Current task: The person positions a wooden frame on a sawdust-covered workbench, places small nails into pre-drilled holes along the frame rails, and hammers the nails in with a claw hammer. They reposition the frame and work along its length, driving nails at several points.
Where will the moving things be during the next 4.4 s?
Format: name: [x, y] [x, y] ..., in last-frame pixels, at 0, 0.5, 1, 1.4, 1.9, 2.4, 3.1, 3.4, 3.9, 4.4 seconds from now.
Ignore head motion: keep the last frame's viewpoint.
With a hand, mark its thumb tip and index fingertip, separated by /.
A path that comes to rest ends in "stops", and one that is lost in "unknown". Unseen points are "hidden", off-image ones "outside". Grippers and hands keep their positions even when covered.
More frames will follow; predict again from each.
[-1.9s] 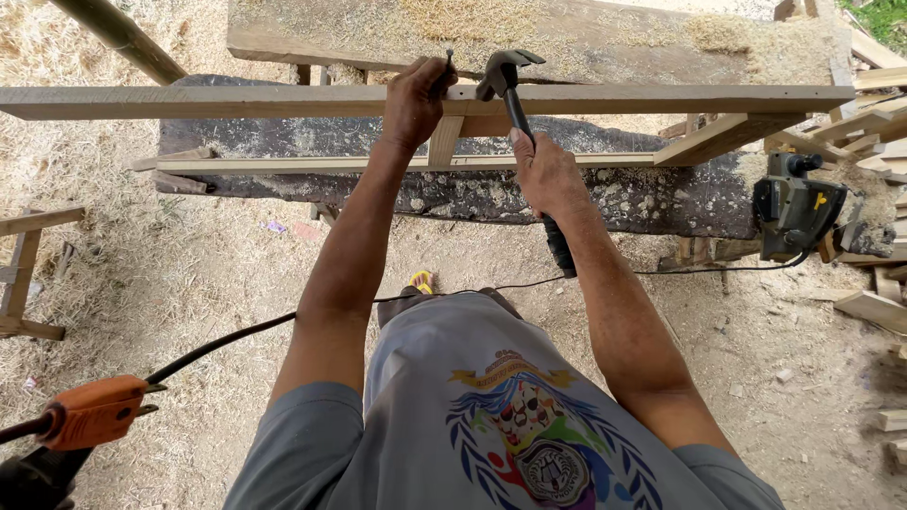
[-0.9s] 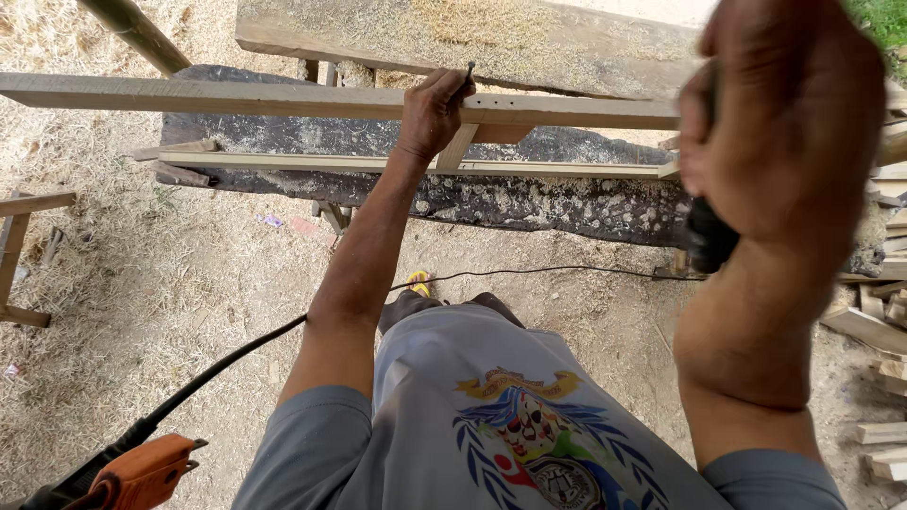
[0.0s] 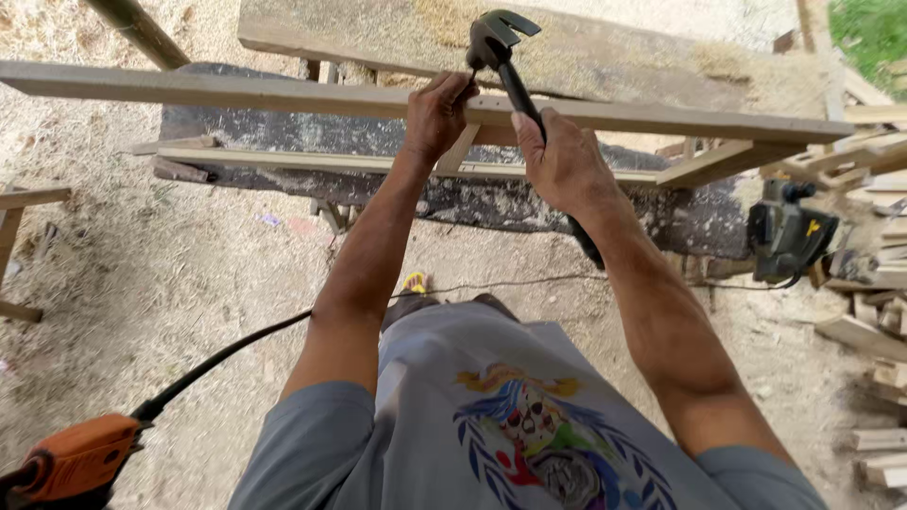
long wooden frame: [462, 139] [463, 142] [462, 139] [463, 141] [474, 139] [487, 140] [479, 145] [454, 143] [450, 141] [487, 141]
black claw hammer: [536, 127] [538, 128] [543, 159] [530, 165] [525, 176] [577, 181] [704, 225] [864, 255] [773, 208] [641, 237]
metal nail: [471, 78] [474, 78] [471, 77] [455, 94] hidden hidden hidden hidden hidden hidden
left hand: [473, 84]/[474, 83] [479, 87]/[476, 89] [476, 79]/[471, 93] [459, 76]/[467, 82] [474, 85]/[479, 91] [520, 115]/[508, 91] [664, 156]/[671, 113] [668, 162]/[672, 121] [651, 145]/[656, 129] [662, 147]/[665, 120]
right hand: [541, 117]/[546, 136] [560, 99]/[554, 128] [536, 144]/[542, 174] [529, 153]/[537, 180] [528, 160]/[528, 191] [576, 172]/[567, 184] [750, 213]/[719, 227] outside [806, 186]/[786, 210] [645, 230]/[658, 226]

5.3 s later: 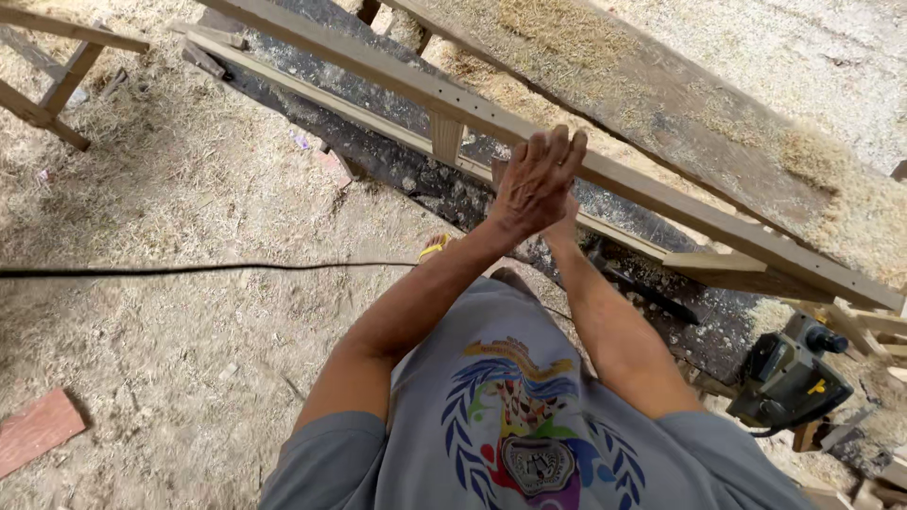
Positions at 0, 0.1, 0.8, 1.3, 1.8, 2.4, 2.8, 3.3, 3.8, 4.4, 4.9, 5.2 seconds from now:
long wooden frame: [446, 130] [446, 128] [466, 152] [455, 144] [442, 128] [451, 131] [456, 128] [507, 108] [519, 111] [536, 107] [551, 97] [546, 109]
small reddish plywood square: [500, 173] [539, 206] [718, 362] [723, 328] stops
left hand: [560, 176]/[578, 127] [572, 185]/[600, 140] [659, 253]/[699, 202] [659, 242]/[686, 201] [455, 153]/[452, 161] [419, 140]/[411, 147] [469, 142]/[449, 111] [521, 126]/[501, 90] [540, 129]/[506, 99] [557, 116]/[525, 92] [563, 111]/[543, 84] [562, 104]/[537, 83]
right hand: [515, 174]/[529, 150] [548, 197]/[562, 186] [725, 382]/[722, 380] [820, 328]/[849, 336] [474, 148]/[489, 110] [466, 138]/[481, 94] [520, 152]/[525, 134] [593, 127]/[590, 106] [617, 105]/[600, 87] [622, 77]/[610, 78] [628, 75]/[627, 47] [653, 178]/[677, 151]

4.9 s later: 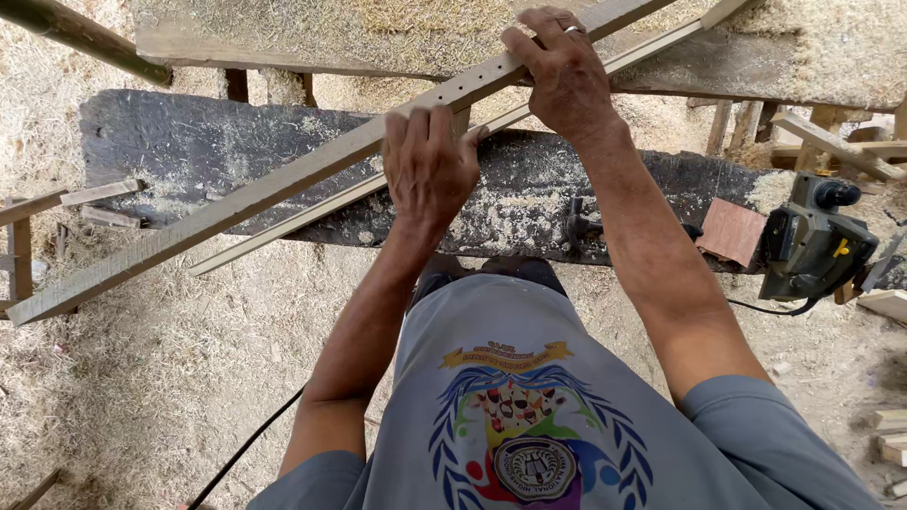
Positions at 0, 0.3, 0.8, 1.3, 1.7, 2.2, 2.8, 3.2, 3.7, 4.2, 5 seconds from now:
long wooden frame: [456, 111] [461, 116] [494, 101] [496, 100] [495, 77] [502, 76] stops
black claw hammer: [595, 229] [595, 229] [623, 221] [582, 152] [541, 146] [542, 147] [547, 143] [533, 150] [608, 167] [551, 166] [616, 138]
left hand: [474, 133]/[440, 118] [471, 111]/[436, 104] [515, 92]/[474, 80] [516, 77]/[475, 61] [518, 72]/[482, 60] [509, 71]/[485, 66] [521, 69]/[493, 68] [506, 68]/[495, 77] [497, 59]/[496, 69] [499, 63]/[499, 73] [494, 69]/[498, 75]
right hand: [525, 55]/[509, 31] [599, 135]/[612, 102] [613, 227]/[616, 206] [578, 163]/[583, 174] [537, 152]/[544, 168] [537, 158]/[539, 169] [535, 151]/[537, 162] [530, 161]/[537, 168] [583, 193]/[571, 194] [542, 177]/[546, 177] [595, 170]/[585, 179]

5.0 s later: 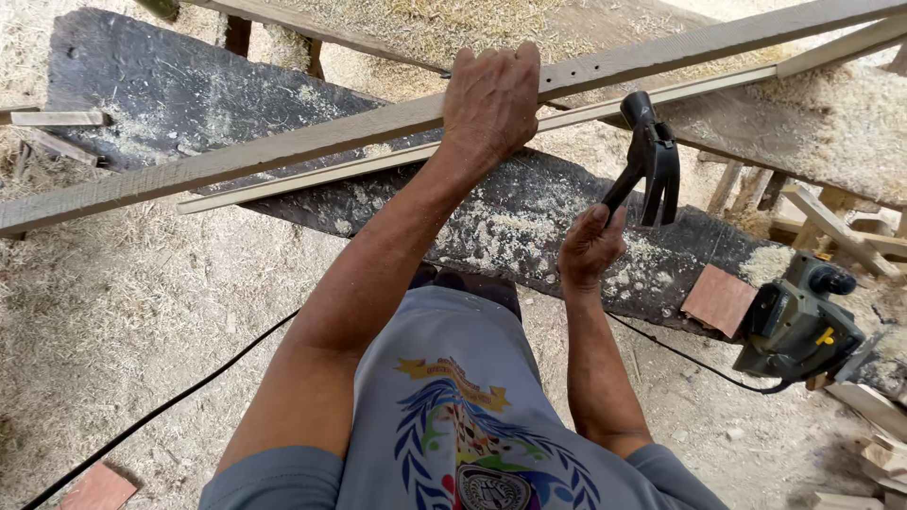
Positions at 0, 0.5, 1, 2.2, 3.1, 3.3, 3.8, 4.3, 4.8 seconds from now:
long wooden frame: [522, 96] [526, 121] [521, 111] [523, 113] [519, 108] [525, 111] [524, 114] [529, 101] [532, 97]
black claw hammer: [628, 181] [637, 138] [581, 141] [592, 109] [567, 189] [560, 188] [551, 184] [582, 256] [576, 208]
left hand: [515, 80]/[517, 87] [518, 113]/[518, 112] [514, 109]/[502, 102] [516, 103]/[509, 102] [514, 92]/[512, 94] [534, 103]/[518, 98] [529, 87]/[531, 95] [525, 83]/[527, 93] [537, 82]/[531, 86]
right hand: [599, 210]/[586, 216] [622, 156]/[614, 170] [583, 156]/[597, 156] [600, 126]/[597, 113] [562, 192]/[560, 197] [560, 200]/[555, 211] [544, 200]/[542, 207] [570, 247]/[561, 241] [568, 226]/[561, 219]

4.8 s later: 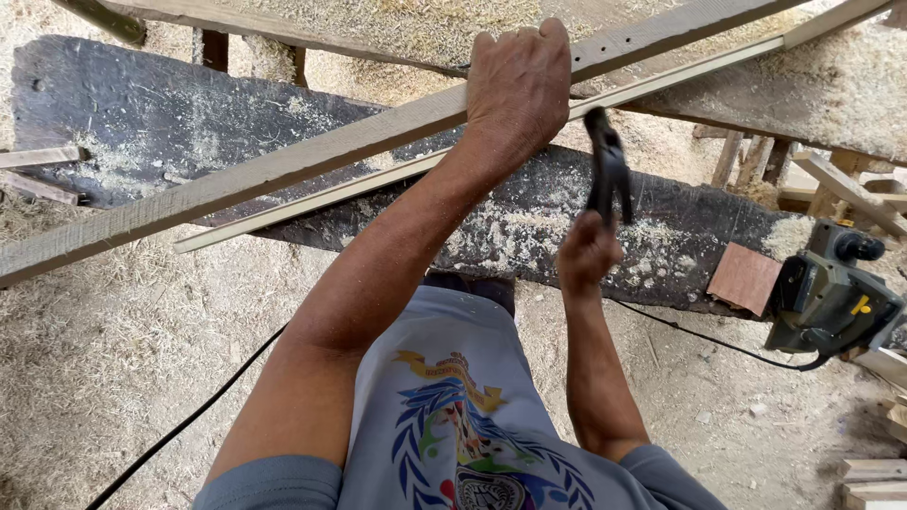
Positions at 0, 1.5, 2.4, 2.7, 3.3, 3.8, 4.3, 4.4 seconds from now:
black claw hammer: [601, 195] [592, 159] [618, 201] [598, 168] [600, 170] [606, 159] [575, 232] [577, 232]
left hand: [551, 66]/[544, 70] [540, 62]/[541, 69] [538, 64]/[540, 62] [549, 51]/[550, 46] [558, 47]/[552, 44] [543, 52]/[546, 50] [514, 50]/[523, 30] [513, 55]/[521, 33]
right hand: [596, 215]/[584, 209] [572, 184]/[564, 189] [595, 218]/[578, 209] [579, 191]/[568, 195] [581, 182]/[567, 188] [588, 188]/[579, 195] [561, 225]/[578, 237] [562, 230]/[583, 232]

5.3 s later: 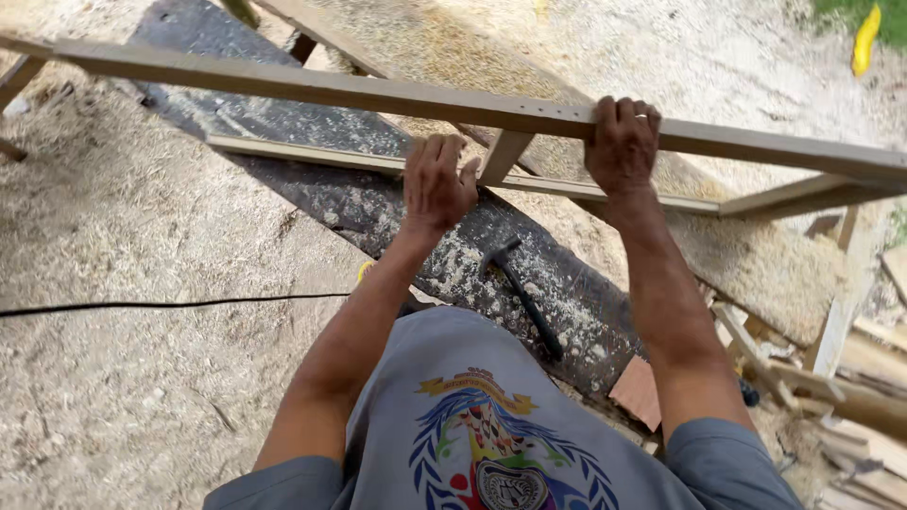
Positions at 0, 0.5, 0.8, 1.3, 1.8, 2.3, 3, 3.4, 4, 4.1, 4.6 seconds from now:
long wooden frame: [505, 149] [471, 142] [440, 53] [552, 108] [718, 199] [681, 241] [527, 217] [504, 218] stops
black claw hammer: [524, 300] [524, 300] [524, 300] [524, 300] [524, 300] [524, 300] [510, 294] [496, 309] [543, 279] [576, 288] [534, 275]
left hand: [472, 162]/[458, 147] [488, 226]/[455, 217] [485, 192]/[465, 169] [504, 163]/[489, 130] [577, 133]/[579, 59] [542, 133]/[592, 93] [438, 148]/[439, 154] [435, 146]/[437, 143] [473, 198]/[459, 176] stops
right hand: [589, 127]/[604, 107] [607, 123]/[629, 111] [637, 120]/[681, 58] [749, 273]/[814, 266] [750, 326]/[752, 321] [583, 252]/[579, 252] [503, 310]/[522, 286] [485, 310]/[498, 315] [560, 261]/[546, 284] [595, 275]/[571, 286] [538, 250]/[537, 264]

